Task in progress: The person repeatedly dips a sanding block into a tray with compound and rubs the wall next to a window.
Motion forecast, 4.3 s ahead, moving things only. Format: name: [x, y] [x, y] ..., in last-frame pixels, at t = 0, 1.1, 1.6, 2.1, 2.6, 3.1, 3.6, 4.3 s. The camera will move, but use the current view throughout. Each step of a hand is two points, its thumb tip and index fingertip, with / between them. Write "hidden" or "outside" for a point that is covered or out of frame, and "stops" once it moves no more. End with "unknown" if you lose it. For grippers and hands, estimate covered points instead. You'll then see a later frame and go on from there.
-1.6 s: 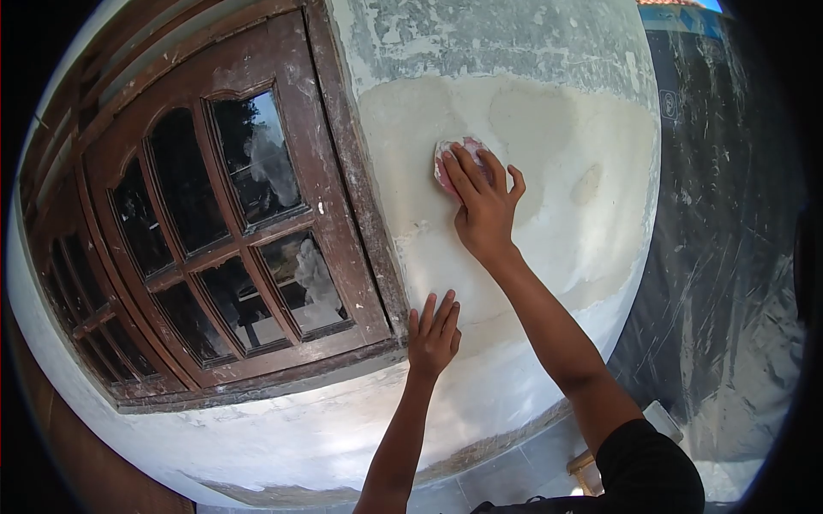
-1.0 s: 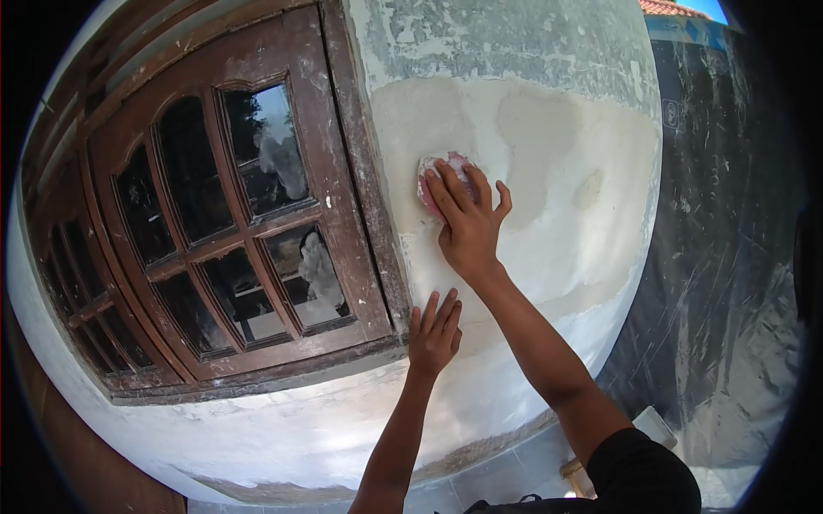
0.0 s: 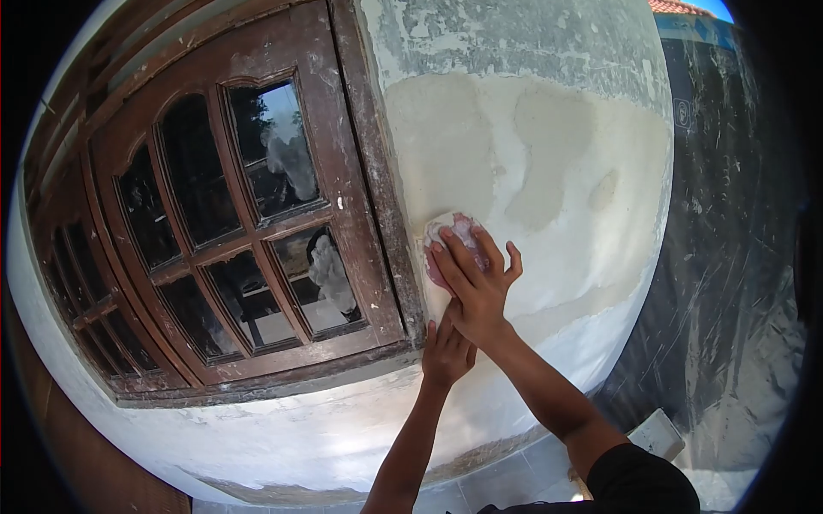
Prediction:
pink plaster-smeared sanding block: [454, 247] [530, 375] [638, 430] [655, 444] [641, 444] [636, 452] [639, 457] [649, 453]
left hand: [471, 338]/[468, 320] [497, 409]/[485, 386] [623, 451]/[616, 434] [622, 464]/[617, 449] unknown
right hand: [458, 279]/[436, 247] [536, 387]/[520, 378] [639, 429]/[636, 429] [655, 443]/[653, 441] [642, 451]/[638, 444] [638, 457]/[635, 452] [641, 460]/[638, 455] [651, 454]/[648, 452]

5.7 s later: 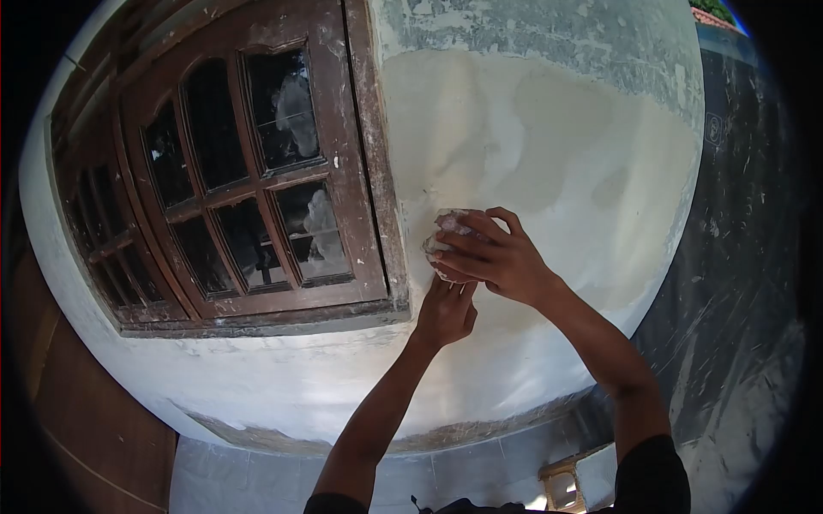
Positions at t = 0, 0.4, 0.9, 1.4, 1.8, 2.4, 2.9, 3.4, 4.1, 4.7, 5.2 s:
pink plaster-smeared sanding block: [458, 243] [434, 214] [436, 211] [457, 208] [433, 213] [433, 216] [446, 213] [460, 217] [436, 214] [436, 220] [556, 436]
left hand: [468, 305]/[474, 273] [478, 290]/[484, 261] [479, 290]/[484, 264] [479, 289]/[484, 264] [481, 293]/[484, 265] [480, 293]/[485, 265] [480, 293]/[484, 266] [480, 293]/[483, 268] [459, 328]/[474, 303] [441, 393]/[458, 366] [510, 440]/[523, 416]
right hand: [467, 261]/[440, 253] [439, 236]/[420, 235] [440, 231]/[421, 235] [460, 235]/[443, 232] [436, 237]/[417, 234] [433, 242]/[416, 234] [445, 242]/[430, 234] [455, 246]/[439, 235] [439, 244]/[415, 214] [441, 250]/[421, 214] [555, 443]/[555, 429]

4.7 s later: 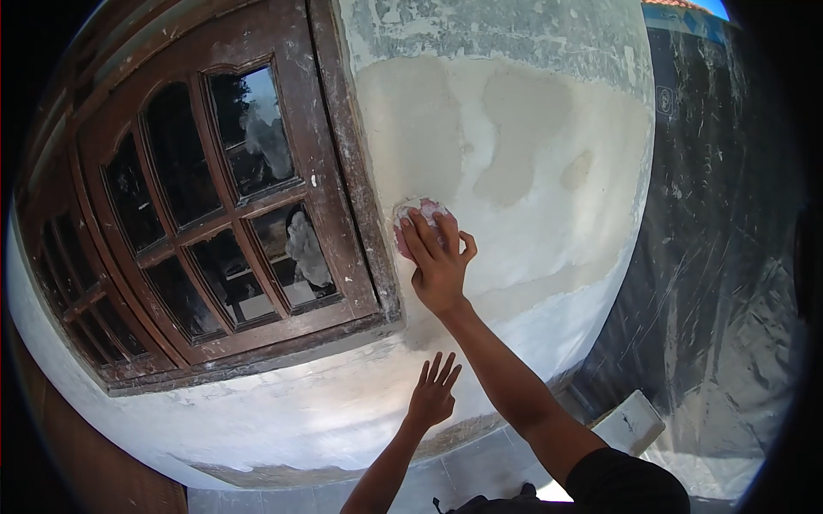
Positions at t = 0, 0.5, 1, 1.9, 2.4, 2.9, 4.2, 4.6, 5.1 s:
pink plaster-smeared sanding block: [420, 226] [563, 411] [635, 422] [624, 417] [625, 417] [625, 420] [596, 375] [528, 322] [427, 228]
left hand: [447, 394]/[459, 365] [522, 424]/[530, 399] [617, 436]/[622, 415] [602, 439]/[602, 420] [604, 437]/[602, 420] [603, 437]/[602, 421] [564, 397]/[552, 373] [481, 361]/[453, 338] [378, 254]/[368, 214]
right hand: [429, 255]/[406, 222] [564, 418]/[561, 405] [636, 429]/[634, 422] [623, 421]/[624, 415] [625, 425]/[625, 419] [625, 429]/[625, 421] [605, 372]/[593, 367] [537, 323]/[525, 311] [434, 253]/[418, 223]

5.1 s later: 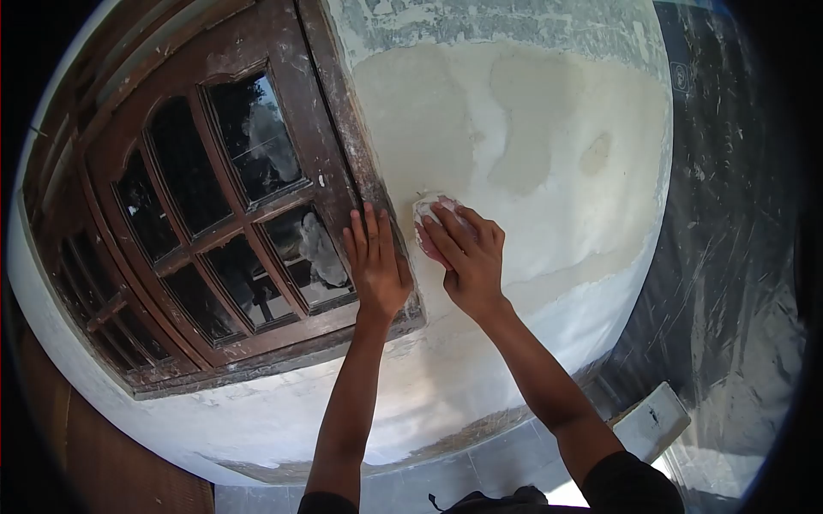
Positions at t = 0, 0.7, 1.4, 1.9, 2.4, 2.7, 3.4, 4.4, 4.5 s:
pink plaster-smeared sanding block: [438, 222] [442, 251] [443, 215] [432, 219] [462, 238] [466, 247] [459, 265] [432, 276] [444, 278]
right hand: [448, 248]/[428, 218] [445, 267]/[427, 242] [448, 239]/[425, 207] [438, 244]/[414, 213] [464, 262]/[448, 232] [469, 268]/[453, 239] [462, 288]/[442, 260] [433, 294]/[414, 273] [448, 298]/[429, 277]

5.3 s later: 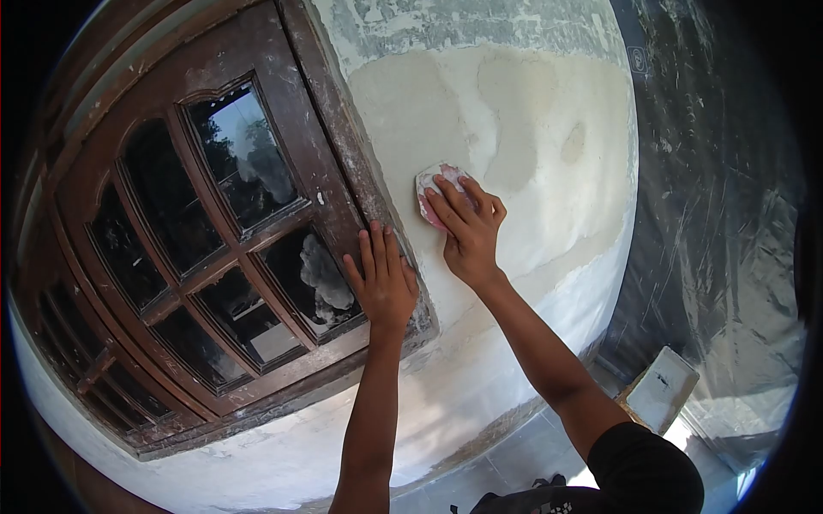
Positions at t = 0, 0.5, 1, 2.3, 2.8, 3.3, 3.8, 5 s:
pink plaster-smeared sanding block: [442, 194] [452, 219] [454, 276] [465, 204] [485, 311] [475, 242] [548, 338] [678, 395]
left hand: [400, 260]/[385, 230] [400, 264]/[385, 233] [402, 276]/[390, 241] [400, 277]/[390, 242] [400, 275]/[390, 243] [398, 277]/[390, 244] [490, 326]/[473, 304] [639, 422]/[630, 425]
right hand: [456, 222]/[429, 193] [456, 245]/[437, 218] [451, 298]/[435, 280] [472, 228]/[452, 204] [492, 332]/[474, 316] [478, 265]/[461, 244] [552, 342]/[550, 335] [683, 397]/[680, 393]

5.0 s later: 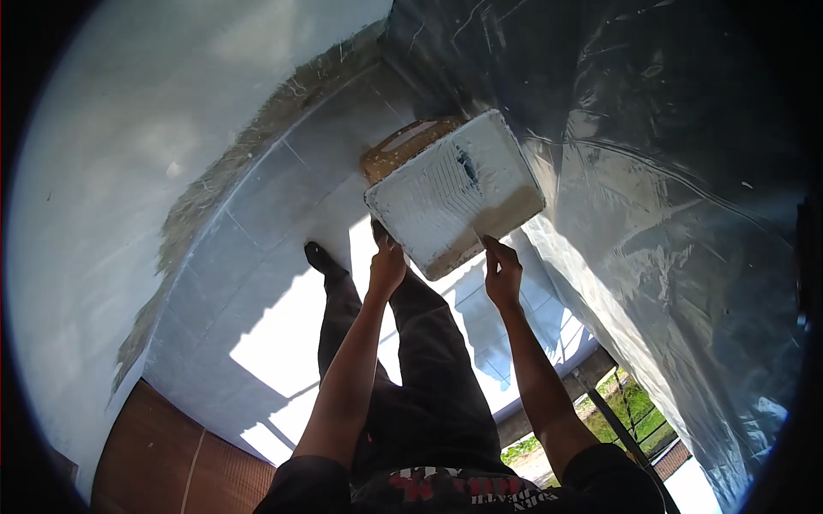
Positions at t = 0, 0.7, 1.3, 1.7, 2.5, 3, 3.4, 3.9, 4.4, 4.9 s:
pink plaster-smeared sanding block: [482, 239] [489, 252] [510, 270] [489, 261] [503, 260] [490, 255] [479, 262] [508, 232] [458, 187] [462, 168]
left hand: [396, 242]/[382, 233] [401, 240]/[406, 245] stops
right hand: [490, 252]/[487, 238] [497, 276]/[481, 257] [511, 291]/[501, 273] [495, 286]/[481, 266] [507, 263]/[507, 266] [501, 247]/[502, 248] [485, 255]/[484, 257] [516, 232]/[516, 230] [458, 193]/[455, 184] [461, 178]/[457, 166]

